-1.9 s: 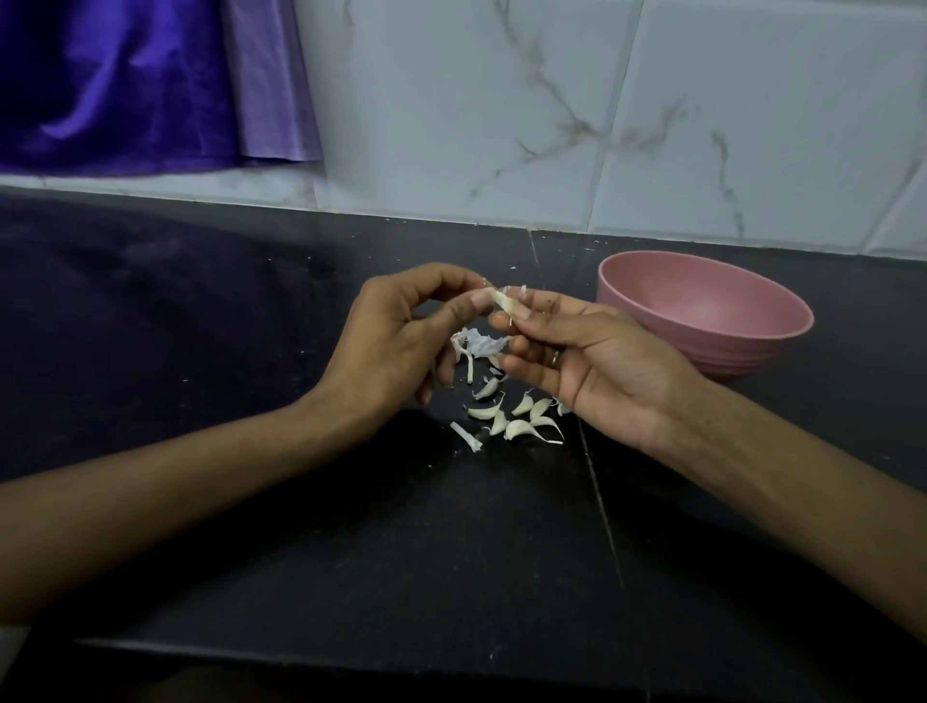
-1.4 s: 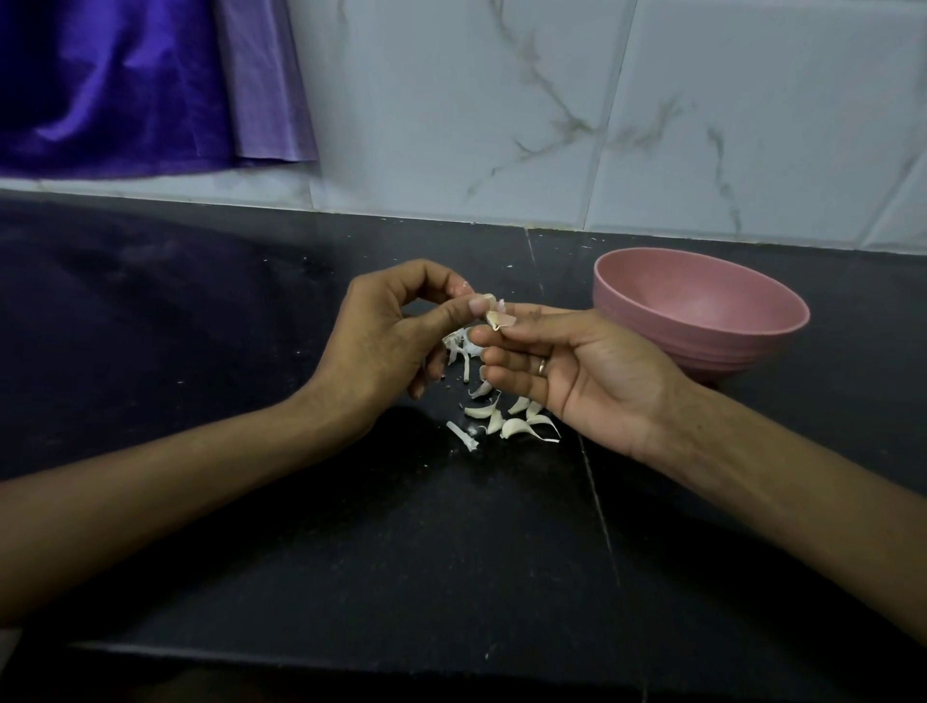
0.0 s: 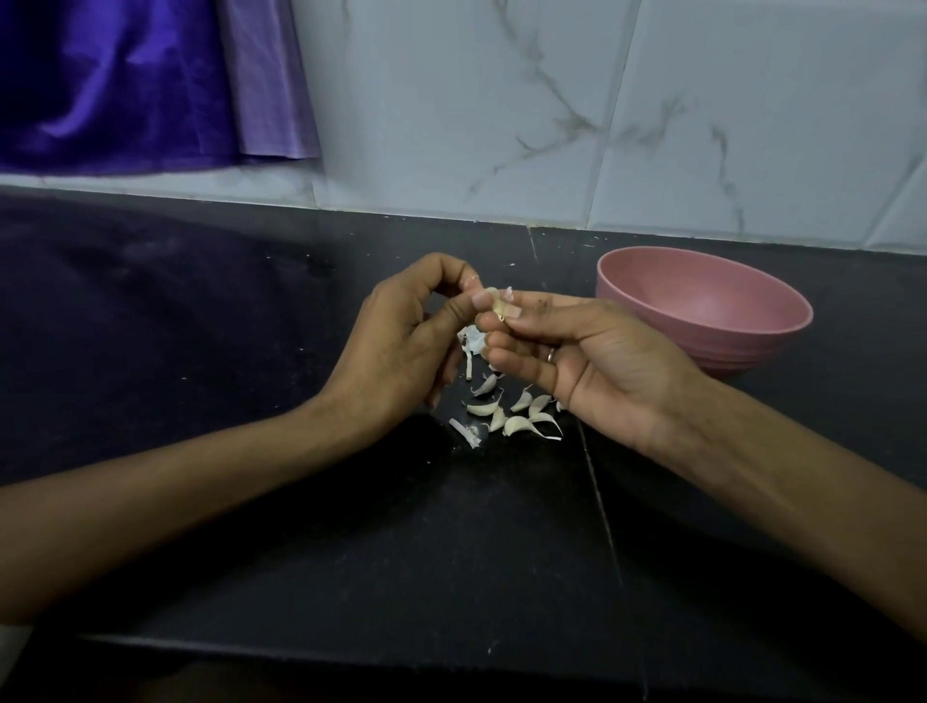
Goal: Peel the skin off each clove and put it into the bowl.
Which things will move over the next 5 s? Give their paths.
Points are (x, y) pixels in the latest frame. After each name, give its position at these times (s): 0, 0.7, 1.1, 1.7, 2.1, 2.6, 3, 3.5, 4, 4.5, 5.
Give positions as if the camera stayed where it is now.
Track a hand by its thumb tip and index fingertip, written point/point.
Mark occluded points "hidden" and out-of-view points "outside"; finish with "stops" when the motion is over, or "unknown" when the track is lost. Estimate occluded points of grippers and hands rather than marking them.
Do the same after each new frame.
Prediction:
garlic clove: (500, 306) (493, 314) (491, 322) (488, 321) (497, 314) (513, 292) (514, 299) (500, 303) (496, 307) (501, 305) (498, 315)
left hand: (487, 285)/(476, 300) (490, 296)/(476, 305) (490, 299)/(473, 313) (482, 290)/(471, 315) (487, 295)/(475, 315) (493, 302)/(467, 301) (476, 296)/(491, 264) (491, 302)/(483, 312) (483, 295)/(483, 313) (492, 302)/(487, 317) (490, 311)/(478, 320)
right hand: (500, 316)/(478, 305) (495, 324)/(476, 315) (489, 336)/(476, 327) (487, 334)/(467, 321) (496, 323)/(481, 314) (516, 304)/(504, 292) (516, 311)/(505, 292) (520, 280)/(489, 300) (505, 315)/(493, 308) (509, 310)/(499, 311) (503, 325)/(495, 322)

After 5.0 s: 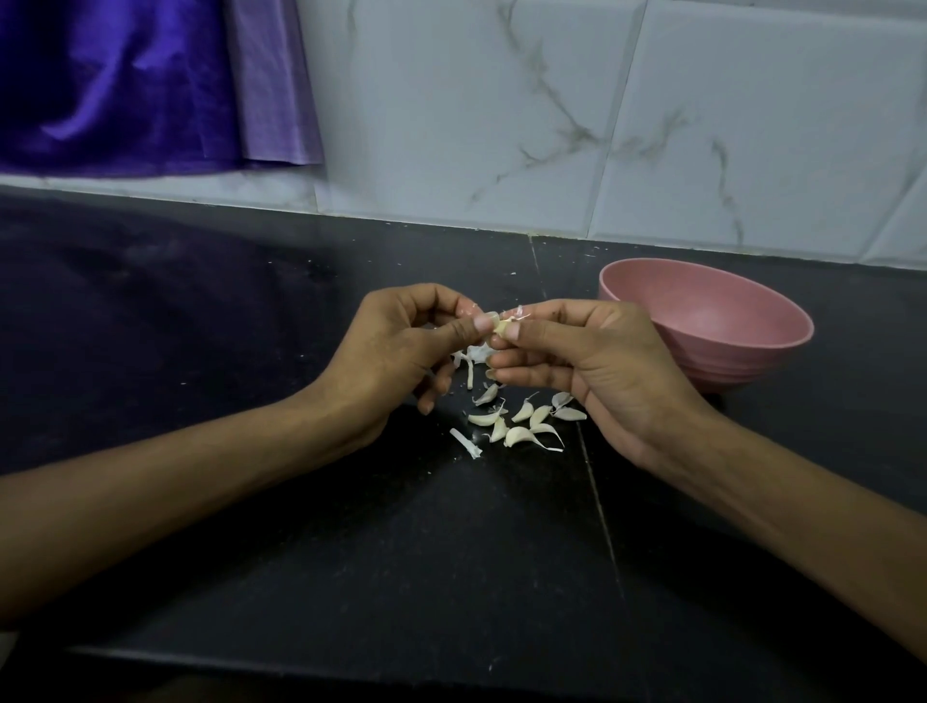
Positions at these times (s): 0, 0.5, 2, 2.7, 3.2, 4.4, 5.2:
left hand: (493, 321)/(481, 330) (493, 318)/(481, 325) (489, 323)/(481, 340) (484, 319)/(485, 347) (487, 318)/(486, 344) (471, 330)/(501, 285) (491, 317)/(496, 321)

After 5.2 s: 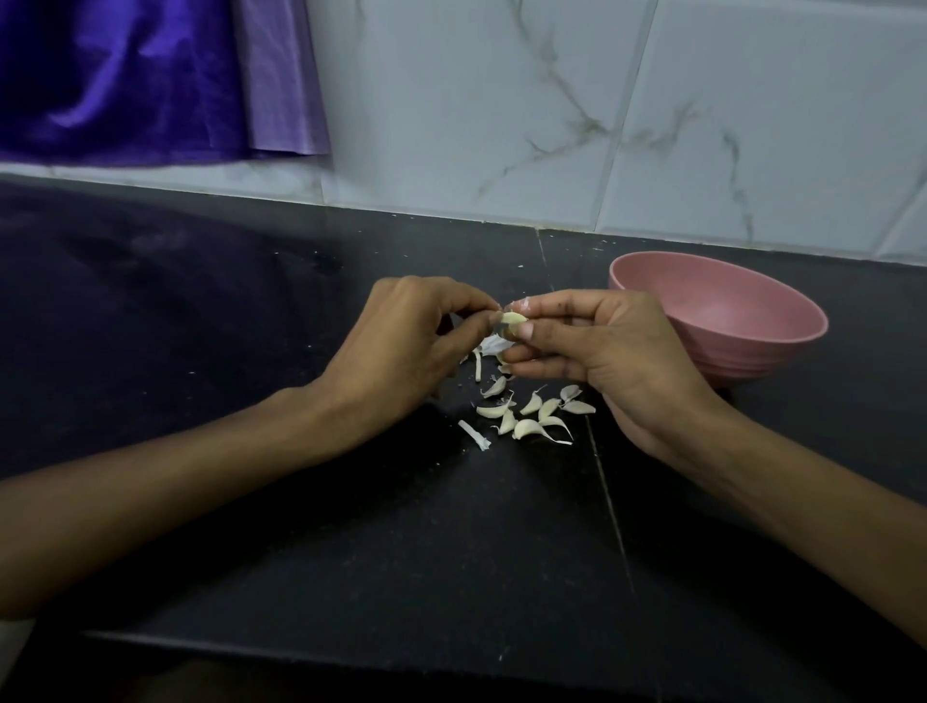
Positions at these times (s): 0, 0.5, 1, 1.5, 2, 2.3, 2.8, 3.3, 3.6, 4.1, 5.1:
garlic clove: (513, 317) (513, 329) (511, 316) (524, 301) (515, 303) (514, 314) (515, 310) (517, 307) (515, 310) (516, 306) (528, 301)
left hand: (501, 309)/(506, 314) (504, 321)/(507, 333) (491, 305)/(492, 324) (510, 307)/(520, 326) (513, 331)/(504, 337) (505, 326)/(497, 334) (503, 326)/(498, 336) (508, 317)/(499, 324) (509, 325)/(499, 336) (512, 320)/(501, 331) (502, 338)/(508, 322)
right hand: (517, 334)/(511, 319) (513, 335)/(505, 328) (517, 323)/(508, 308) (529, 311)/(515, 296) (522, 301)/(512, 302) (523, 316)/(500, 327) (526, 306)/(505, 306) (526, 315)/(498, 314) (524, 310)/(517, 297) (524, 304)/(505, 303) (541, 291)/(519, 300)

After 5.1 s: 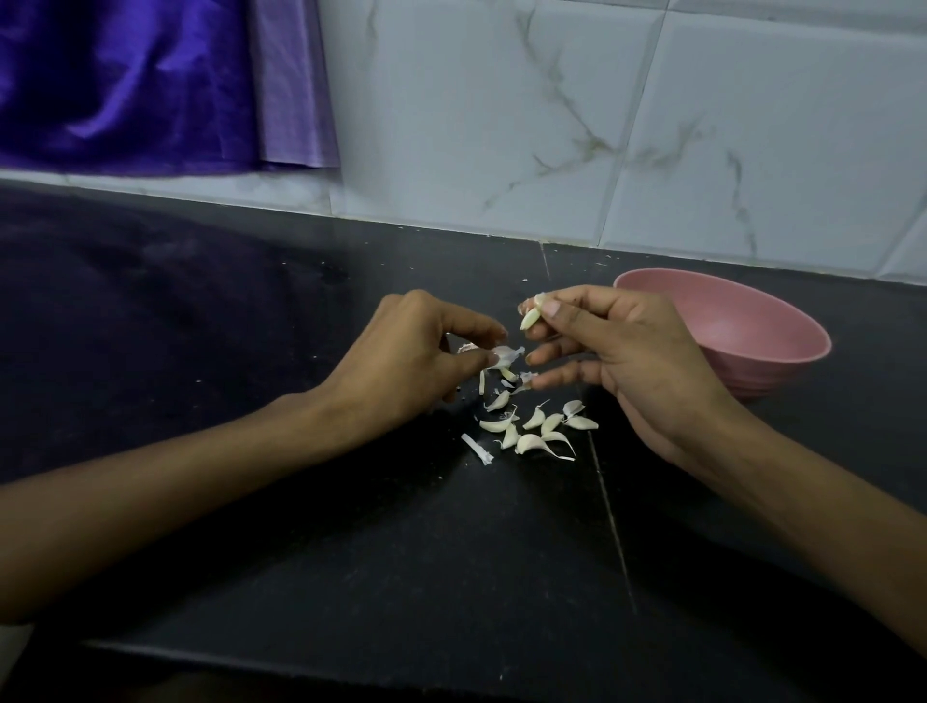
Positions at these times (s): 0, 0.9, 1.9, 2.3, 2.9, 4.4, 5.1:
garlic clove: (532, 316) (516, 322) (514, 332) (512, 331) (519, 334) (526, 324) (517, 329)
left hand: (505, 353)/(511, 336) (515, 337)/(513, 336) (510, 332)/(497, 333) (509, 330)/(495, 337) (515, 325)/(500, 339) (507, 326)/(513, 326) (507, 328)/(507, 335)
right hand: (545, 307)/(522, 315) (528, 322)/(511, 320) (526, 343)/(508, 328) (518, 352)/(511, 330) (516, 339)/(514, 325) (532, 327)/(520, 322) (528, 332)/(516, 327)

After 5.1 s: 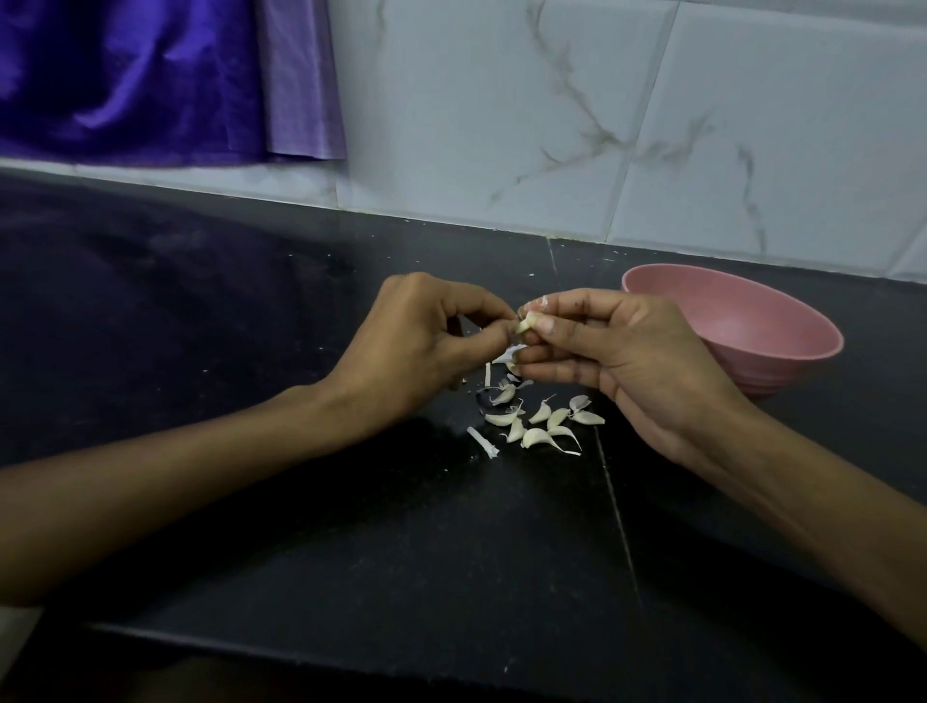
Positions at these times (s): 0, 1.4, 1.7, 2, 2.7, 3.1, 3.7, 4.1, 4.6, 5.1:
garlic clove: (526, 322) (547, 541) (547, 541) (547, 541) (547, 541) (545, 541) (550, 340) (542, 353) (542, 361) (547, 352)
left hand: (515, 321)/(515, 328) (516, 332)/(519, 335) (526, 335)/(509, 341) (510, 343)/(498, 326) (551, 406)/(548, 396) (551, 405)/(549, 398) (530, 352)/(537, 354) (533, 353)/(536, 357) (539, 359)/(541, 365) (537, 346)/(541, 361)
right hand: (536, 326)/(524, 320) (532, 345)/(518, 322) (525, 319)/(527, 347) (526, 336)/(516, 328) (542, 534)/(536, 522) (546, 552)/(531, 545) (557, 347)/(552, 327) (546, 364)/(542, 343) (541, 369)/(542, 347) (554, 366)/(541, 328)

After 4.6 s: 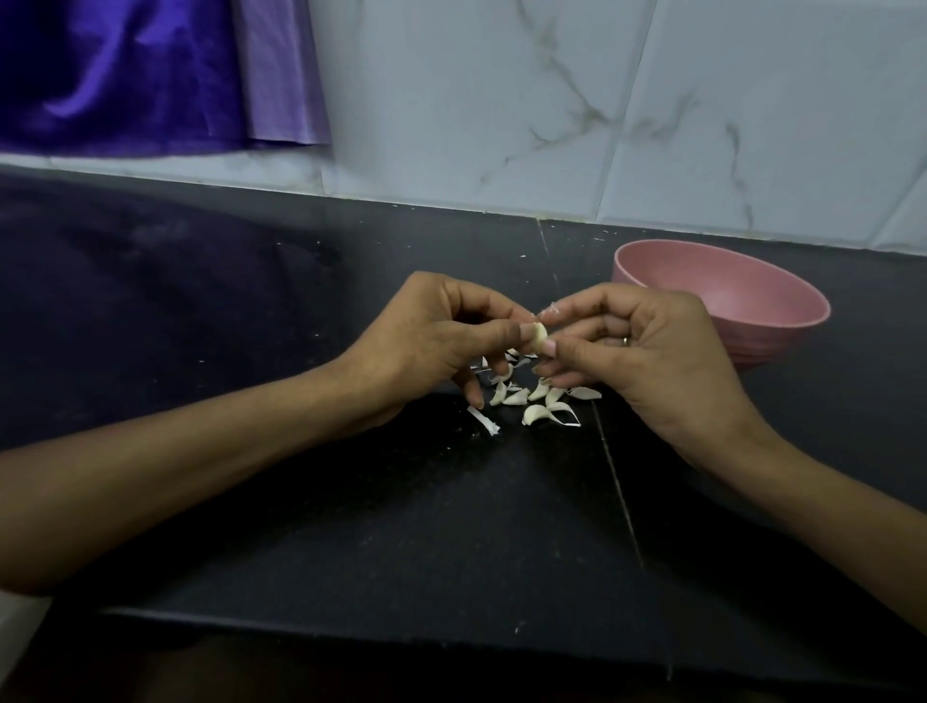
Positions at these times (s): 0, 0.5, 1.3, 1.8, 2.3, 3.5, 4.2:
garlic clove: (539, 338) (544, 329) (554, 318) (552, 323) (550, 313) (539, 320) (540, 330)
right hand: (538, 346)/(539, 324) (551, 341)/(536, 305) (562, 329)/(552, 309) (562, 331)/(548, 310) (564, 319)/(548, 307) (550, 327)/(539, 319) (549, 331)/(543, 322)

